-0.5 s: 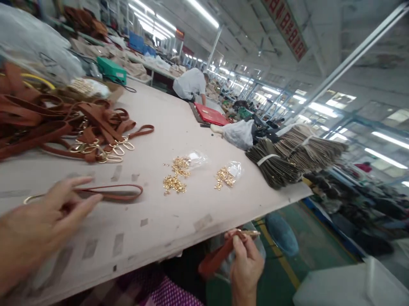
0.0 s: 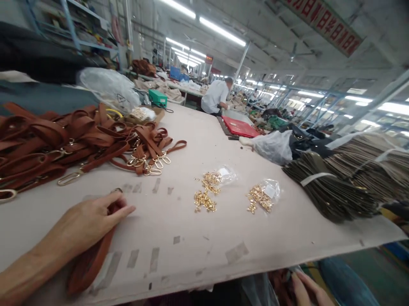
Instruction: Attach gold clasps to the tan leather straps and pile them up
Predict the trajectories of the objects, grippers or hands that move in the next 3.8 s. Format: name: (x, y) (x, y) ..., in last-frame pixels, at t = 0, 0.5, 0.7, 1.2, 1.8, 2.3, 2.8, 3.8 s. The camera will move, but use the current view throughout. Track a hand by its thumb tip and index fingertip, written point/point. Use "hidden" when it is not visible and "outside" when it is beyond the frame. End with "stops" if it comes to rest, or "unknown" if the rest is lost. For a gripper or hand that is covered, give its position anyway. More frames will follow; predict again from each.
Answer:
tan leather strap with gold clasp: (99, 251) (124, 224) (139, 229) (172, 245) (175, 254) (188, 244) (186, 242) (185, 246)
small gold rivet: hidden hidden hidden (174, 252) (168, 262) hidden hidden hidden
left hand: (130, 207)/(123, 212) (129, 224)/(135, 213) (129, 224)/(142, 213) (169, 264)/(174, 268) (168, 267)/(178, 277) (183, 254)/(197, 236) (185, 246)/(192, 242) (178, 251)/(185, 255)

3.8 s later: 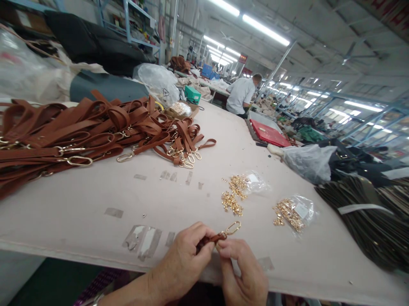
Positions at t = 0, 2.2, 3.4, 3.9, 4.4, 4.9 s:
tan leather strap with gold clasp: hidden (180, 170) (207, 208) (215, 218) (220, 228) (222, 231)
left hand: (212, 244)/(218, 250) (169, 180)/(170, 178) (192, 225)/(190, 225) (201, 235)/(210, 224) (206, 246)/(220, 232) (205, 245)/(215, 239)
right hand: (225, 252)/(218, 257) (233, 213)/(229, 213) (223, 210)/(220, 213) (212, 239)/(209, 241) (211, 249)/(210, 250) (210, 256)/(211, 256)

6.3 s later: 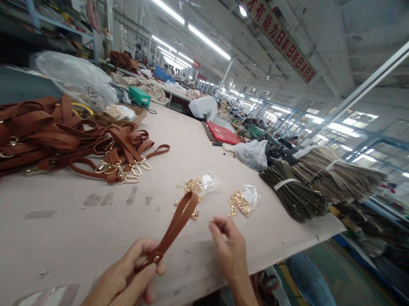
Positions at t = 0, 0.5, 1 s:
tan leather strap with gold clasp: (174, 248) (177, 243) (180, 239)
right hand: (212, 226)/(209, 225) (229, 200)/(224, 196) (199, 246)/(202, 244)

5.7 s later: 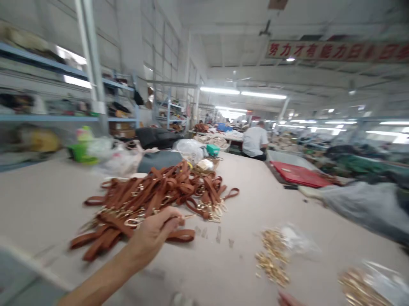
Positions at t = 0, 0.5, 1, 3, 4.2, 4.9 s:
tan leather strap with gold clasp: (171, 224) (233, 301) outside hidden outside outside

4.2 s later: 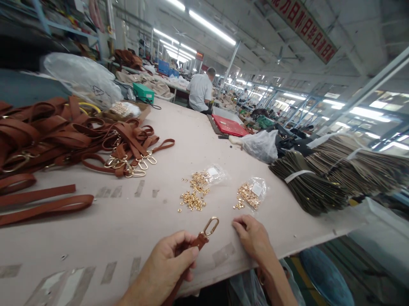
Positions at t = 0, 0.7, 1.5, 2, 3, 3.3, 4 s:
tan leather strap with gold clasp: (197, 244) (202, 256) (217, 276) (220, 290) outside outside outside
left hand: (201, 249)/(202, 251) (204, 261)/(213, 263) (217, 287)/(229, 282) (218, 302)/(232, 299) outside outside outside
right hand: (237, 222)/(233, 224) (212, 267)/(208, 265) (222, 288)/(223, 284) outside/(223, 305) outside/(234, 302) outside outside

